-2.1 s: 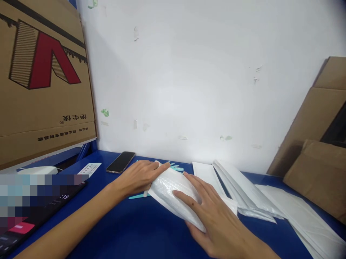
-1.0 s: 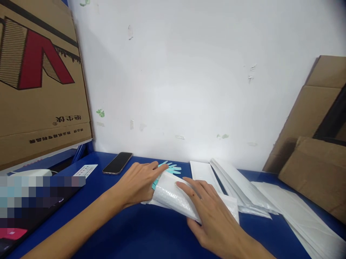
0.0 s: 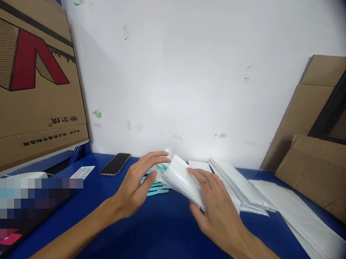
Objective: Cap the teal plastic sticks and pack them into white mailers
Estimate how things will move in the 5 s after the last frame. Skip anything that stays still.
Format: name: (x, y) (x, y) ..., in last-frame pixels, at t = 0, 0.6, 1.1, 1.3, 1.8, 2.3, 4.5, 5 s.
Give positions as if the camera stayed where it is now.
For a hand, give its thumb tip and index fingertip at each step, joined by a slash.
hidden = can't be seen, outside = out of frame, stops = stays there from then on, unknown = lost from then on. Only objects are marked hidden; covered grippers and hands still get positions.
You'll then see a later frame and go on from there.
white bubble mailer: (187, 183) (209, 169) (178, 197) (173, 212) (179, 216) (179, 222) (206, 185) (209, 188)
left hand: (157, 169)/(170, 162) (162, 178)/(170, 169) (169, 182)/(173, 172) (171, 180)/(176, 175) (175, 180)/(179, 182) (170, 182)/(174, 181) (203, 183)/(200, 184) (172, 184)/(174, 184)
right hand: (199, 199)/(189, 171) (208, 187)/(219, 155) (185, 214)/(188, 171) (202, 179)/(193, 166) (195, 176)/(188, 175) (204, 181)/(193, 183) (189, 155)/(191, 150) (187, 159)/(189, 153)

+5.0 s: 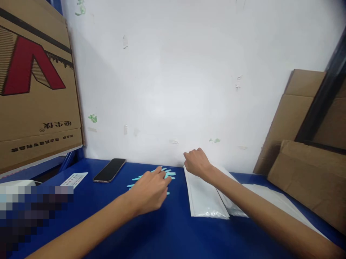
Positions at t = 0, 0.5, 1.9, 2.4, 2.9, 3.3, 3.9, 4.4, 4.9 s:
white bubble mailer: (204, 194) (203, 187) stops
bunch of teal plastic sticks: (133, 197) (133, 197) (153, 190) (154, 190) (155, 190) (154, 189) (169, 185) (174, 195) (152, 180)
left hand: (169, 191)/(170, 191) (148, 200)/(152, 185) (146, 201)/(148, 197) (147, 202)/(148, 198) (147, 202)/(149, 199) (149, 197)/(148, 195) (167, 186)/(165, 200) (171, 193)/(173, 210) (151, 175)/(147, 186)
right hand: (184, 165)/(185, 159) (187, 219)/(171, 205) (201, 248)/(208, 258) (206, 243)/outside (207, 244)/outside (204, 240)/outside (194, 214)/(186, 203) (189, 210)/(188, 178) (191, 213)/(180, 190)

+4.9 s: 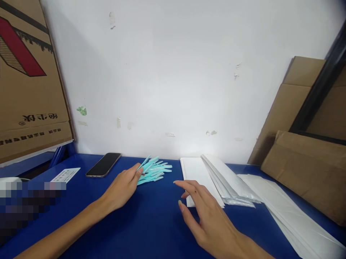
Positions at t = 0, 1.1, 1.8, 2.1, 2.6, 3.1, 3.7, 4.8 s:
bunch of teal plastic sticks: (145, 173) (159, 190) (170, 204) (172, 205) (172, 204) (171, 204) (170, 204) (164, 205)
left hand: (146, 168)/(142, 179) (166, 187)/(159, 198) (176, 198)/(173, 221) (175, 196)/(178, 220) (173, 197)/(176, 220) (176, 197)/(181, 219) (177, 205)/(176, 224) (177, 207)/(159, 224)
right hand: (186, 205)/(176, 183) (177, 210)/(171, 191) (176, 197)/(178, 211) (177, 196)/(178, 209) (177, 195)/(178, 208) (177, 197)/(172, 202) (175, 199)/(175, 206) (193, 216)/(198, 175)

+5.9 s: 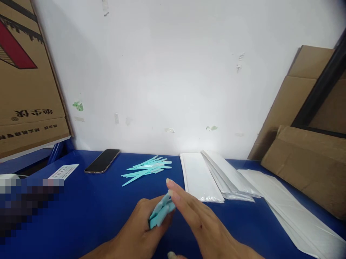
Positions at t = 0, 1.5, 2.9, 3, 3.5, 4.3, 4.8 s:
bunch of teal plastic sticks: (161, 212) (179, 227) (196, 199) (196, 199) (197, 199) (196, 201) (190, 204)
right hand: (172, 248)/(173, 194) (174, 243)/(160, 246) (197, 176)/(192, 195) (197, 176)/(191, 195) (197, 178)/(191, 198) (197, 177)/(191, 192) (193, 178)/(178, 186)

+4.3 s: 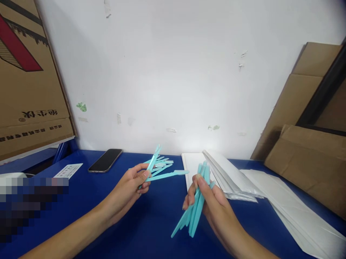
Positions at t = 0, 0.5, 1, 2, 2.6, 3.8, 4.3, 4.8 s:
bunch of teal plastic sticks: (197, 200) (192, 203) (189, 203) (190, 205) hidden (208, 201) (203, 205) (202, 203)
left hand: (156, 169)/(155, 169) (168, 184)/(169, 188) (180, 202)/(182, 210) (185, 223)/(194, 230) (173, 204)/(181, 205) (177, 219)/(185, 221) (176, 230)/(186, 192) (185, 231)/(185, 188)
right hand: (198, 176)/(193, 192) (195, 177)/(180, 186) (194, 180)/(183, 182) (181, 186)/(178, 190) unknown

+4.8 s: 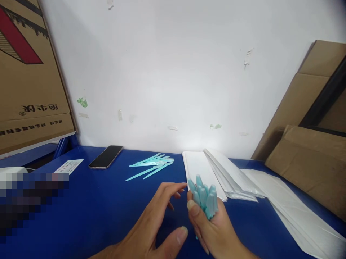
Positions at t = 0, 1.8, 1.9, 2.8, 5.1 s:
bunch of teal plastic sticks: (203, 201) (190, 237) (215, 217) (195, 209) (172, 207)
left hand: (186, 229)/(186, 186) outside/(196, 223) unknown
right hand: (183, 202)/(184, 214) (167, 239)/(187, 242) (176, 215)/(198, 228) (175, 204)/(174, 219) unknown

